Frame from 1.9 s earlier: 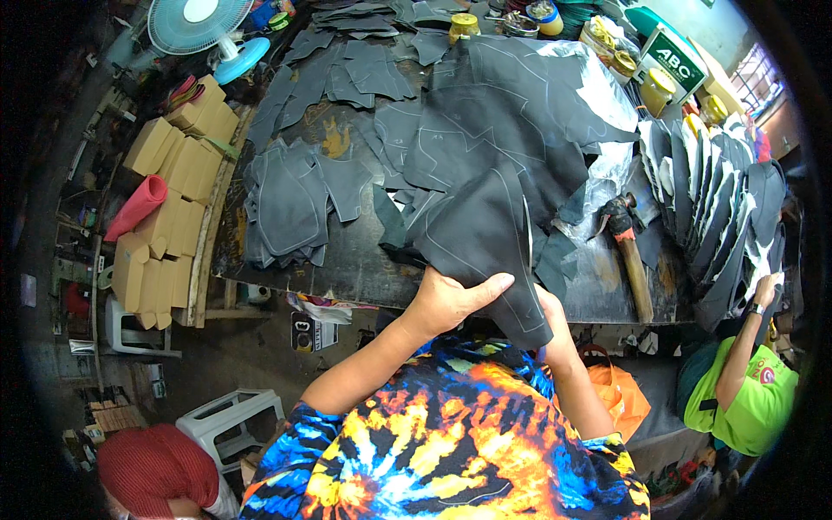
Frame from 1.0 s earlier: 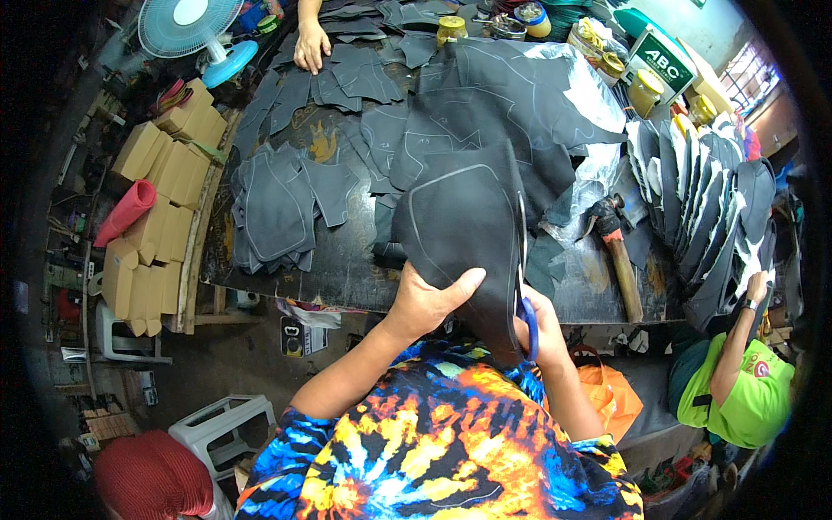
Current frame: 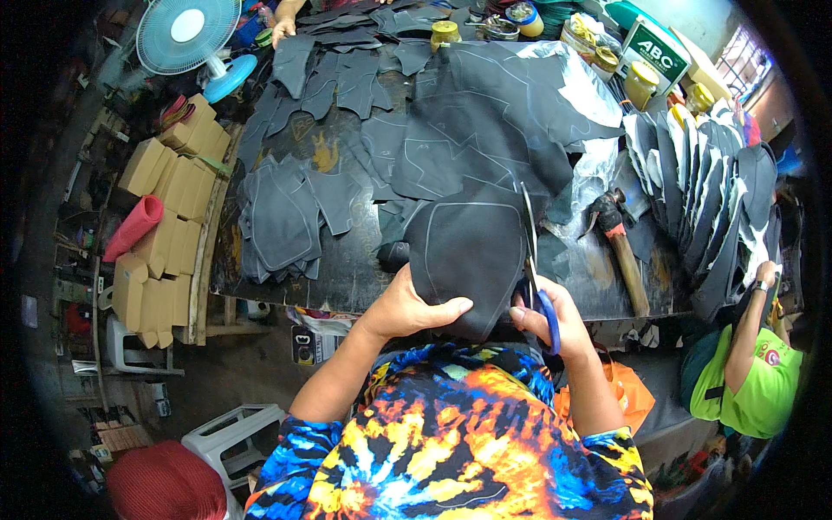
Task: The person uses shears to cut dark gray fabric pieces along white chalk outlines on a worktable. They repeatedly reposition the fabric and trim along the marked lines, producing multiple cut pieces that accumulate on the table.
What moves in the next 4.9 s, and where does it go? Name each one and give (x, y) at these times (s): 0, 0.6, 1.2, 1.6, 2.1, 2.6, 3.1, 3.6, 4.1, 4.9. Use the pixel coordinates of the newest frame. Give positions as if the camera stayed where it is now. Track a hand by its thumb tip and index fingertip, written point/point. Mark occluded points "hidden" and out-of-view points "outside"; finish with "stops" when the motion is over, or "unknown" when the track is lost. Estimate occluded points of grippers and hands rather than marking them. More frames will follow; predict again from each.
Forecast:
blue-handled shears: (534, 273) (540, 293) (509, 279) (507, 279) (509, 279) (517, 284) (513, 270) (514, 276) (510, 295) (511, 296)
dark gray fabric piece with rounded chalk outline: (465, 260) (429, 266) (415, 212) (442, 217) (443, 222) (430, 208) (441, 226) (437, 227) (410, 208) (439, 240)
left hand: (467, 305)/(473, 266) (389, 291)/(416, 226) (433, 252)/(453, 239) (467, 234)/(455, 210) (467, 248)/(459, 226) (433, 233)/(431, 201) (444, 251)/(445, 213) (437, 257)/(441, 214) (435, 220)/(358, 160) (450, 252)/(429, 170)
right hand: (511, 315)/(515, 303) (529, 329)/(546, 327) (485, 316)/(499, 318) (483, 312)/(494, 311) (483, 312)/(499, 316) (504, 329)/(507, 324) (495, 314)/(500, 310) (495, 317)/(510, 317) (493, 336)/(513, 335) (501, 340)/(519, 337)

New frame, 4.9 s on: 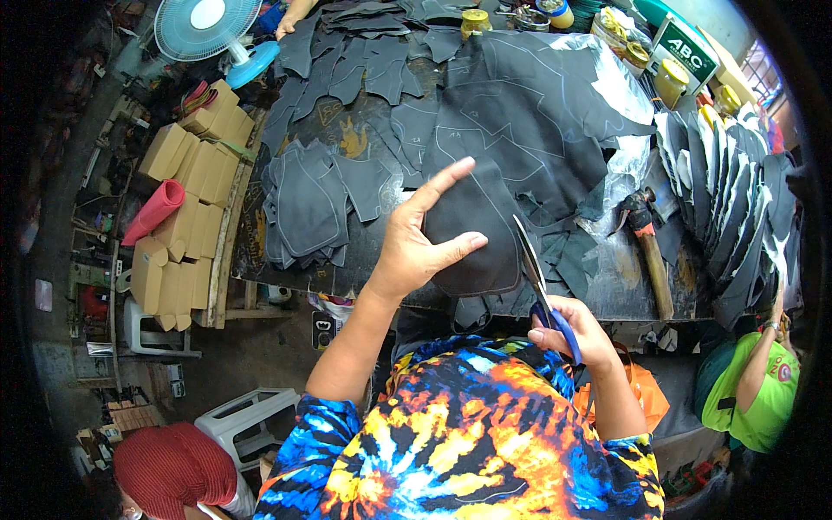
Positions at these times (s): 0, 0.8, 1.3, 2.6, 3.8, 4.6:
blue-handled shears: (541, 291) (538, 289) (538, 297) (550, 296) (542, 308) (566, 308)
dark gray fabric piece with rounded chalk outline: (473, 231) (491, 250) (500, 235) (518, 251) (518, 257) (487, 293)
left hand: (484, 244)/(465, 159) (497, 257)/(492, 185) (496, 249)/(488, 191) (513, 273)/(510, 214) (513, 270)/(508, 210) (490, 291)/(521, 264)
right hand: (528, 336)/(546, 334) (523, 334)/(533, 321) (523, 337)/(523, 325) (515, 314)/(517, 287) (511, 320)/(521, 319) (560, 357)/(564, 337)

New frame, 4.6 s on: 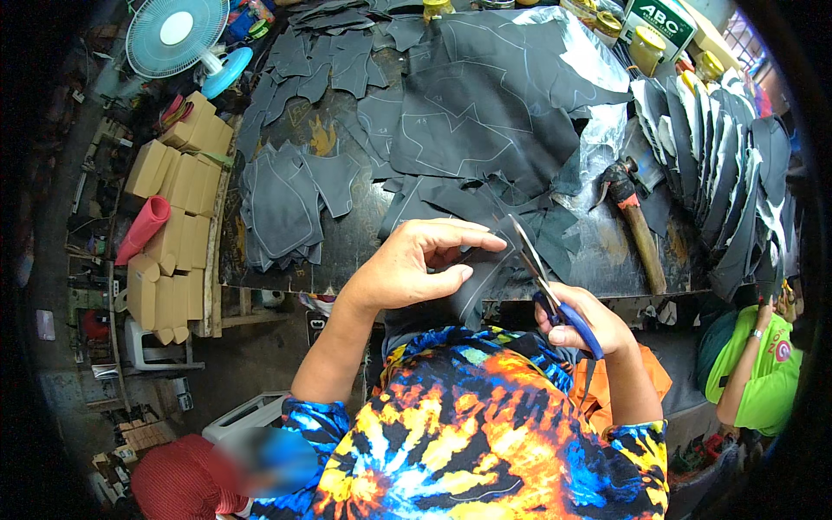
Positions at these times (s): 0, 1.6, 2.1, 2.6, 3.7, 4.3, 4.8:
blue-handled shears: (547, 290) (554, 267) (543, 280) (534, 294) (563, 316) (546, 324) (536, 320)
dark gray fabric piece with rounded chalk outline: (462, 279) (305, 205) stops
dark gray fabric piece with angular chalk outline: (465, 127) (458, 127) (473, 121) (475, 120) (471, 194) (471, 199) (464, 215)
left hand: (462, 277)/(493, 247) (427, 176)/(428, 161) (417, 144)/(435, 146) (490, 131)/(498, 135) (468, 227)/(464, 191) (476, 244)/(471, 210) (479, 265)/(473, 225)
right hand: (544, 341)/(549, 320) (532, 297)/(551, 297) (521, 319)/(536, 321) (516, 331)/(532, 332) (574, 353)/(541, 339) (528, 355)/(548, 357) (518, 351)/(535, 350)

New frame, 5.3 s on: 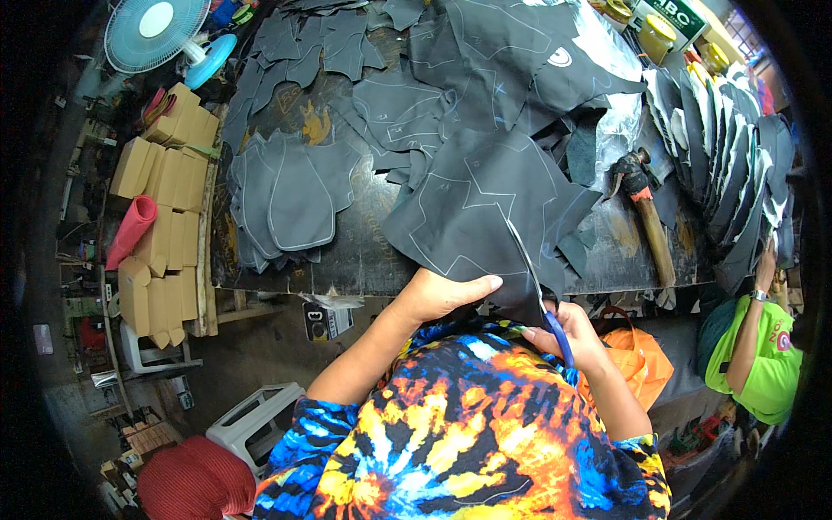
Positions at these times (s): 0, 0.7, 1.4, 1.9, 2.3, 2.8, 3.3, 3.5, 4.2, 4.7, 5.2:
blue-handled shears: (542, 299) (534, 277) (541, 278) (528, 273) (532, 276) (517, 258) (509, 231) (510, 222) (492, 231) (522, 216) (583, 174)
dark gray fabric piece with angular chalk outline: (474, 227) (477, 231) (461, 228) (462, 225) (453, 231) (446, 233) (436, 234) (412, 225) (423, 233) (382, 257) (515, 297)
left hand: (498, 284)/(491, 234) (491, 276)/(479, 226) (461, 255)/(454, 216) (473, 266)/(465, 228) (459, 271)/(455, 231) (461, 288)/(459, 245) (443, 276)/(436, 228) (404, 256)/(392, 181) (404, 201)/(416, 172) (384, 229)/(388, 173) (535, 312)/(490, 194)
right hand: (523, 332)/(526, 330) (522, 322)/(514, 303) (537, 319)/(555, 321) (507, 319)/(522, 316) (520, 325)/(540, 323) (507, 307)/(513, 301) (488, 276)/(511, 276) (490, 273)/(515, 271) (468, 277)/(474, 259) (485, 279)/(502, 264) (533, 202)/(542, 198)

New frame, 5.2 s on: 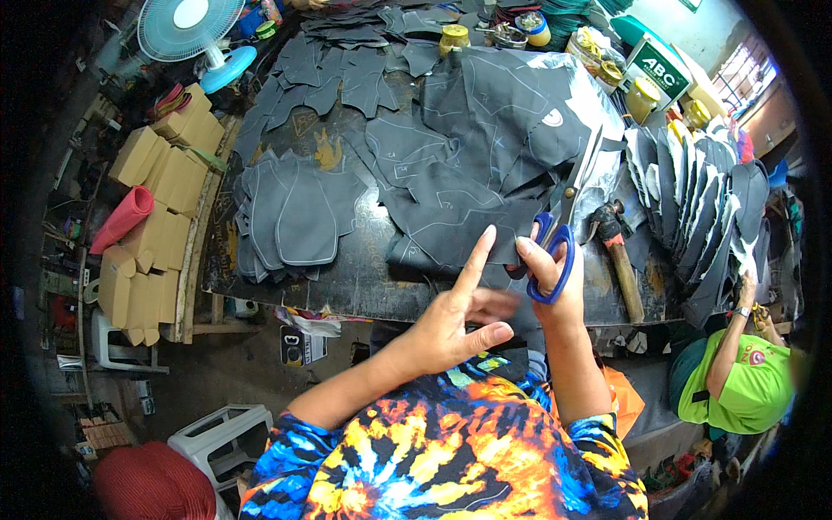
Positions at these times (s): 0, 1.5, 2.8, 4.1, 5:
blue-handled shears: (563, 218) (516, 269) (534, 284) (514, 286) (517, 296)
dark gray fabric piece with angular chalk outline: (501, 318) (482, 217) (482, 244) (457, 239) (450, 237)
left hand: (518, 329)/(483, 231) (485, 257)/(466, 189) (475, 272)/(459, 217) (464, 247)/(455, 188) (461, 254)/(456, 207)
right hand: (520, 240)/(527, 238) (492, 311)/(508, 307) (500, 317)/(507, 312) (490, 330)/(504, 320) (494, 330)/(512, 333)

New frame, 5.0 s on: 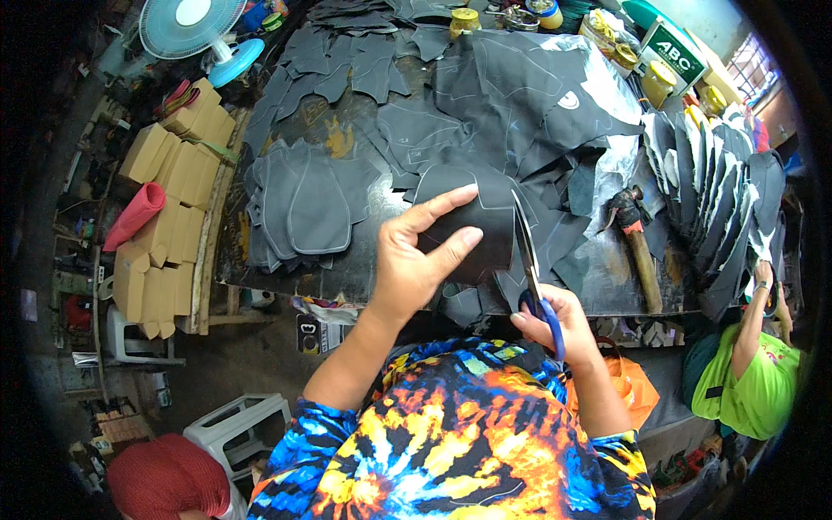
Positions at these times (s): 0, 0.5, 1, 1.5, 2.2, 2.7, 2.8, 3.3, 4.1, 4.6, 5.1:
blue-handled shears: (534, 283) (534, 302) (532, 304) (524, 294) (528, 288) (529, 298) (521, 293) (541, 278) (567, 293) (548, 299) (536, 304)
dark gray fabric piece with angular chalk outline: (465, 224) (462, 250) (460, 262) (473, 265) (486, 275) (467, 297) (463, 296) (339, 204) (330, 203) stops
dark gray fabric piece with chalk outline and number: (468, 180) (468, 180) (468, 180) (468, 180) (468, 180) (468, 180) (468, 180) (468, 180) (456, 125) (482, 169) (483, 192)
left hand: (477, 241)/(472, 192) (471, 263)/(494, 203) (465, 255)/(489, 207) (476, 264)/(489, 197) (489, 281)/(483, 225) (473, 300)/(483, 249) (469, 302)/(481, 251) (340, 194)/(335, 147) (428, 101)/(406, 56) (460, 198)/(436, 134) (463, 218)/(425, 147)
right hand: (511, 319)/(529, 322) (534, 354)/(543, 335) (528, 345)/(546, 339) (515, 343)/(527, 334) (510, 333)/(503, 317) (524, 334)/(537, 331) (515, 331)/(530, 331) (524, 315)/(542, 317) (546, 334)/(553, 331) (543, 341)/(531, 326) (525, 357)/(524, 331)

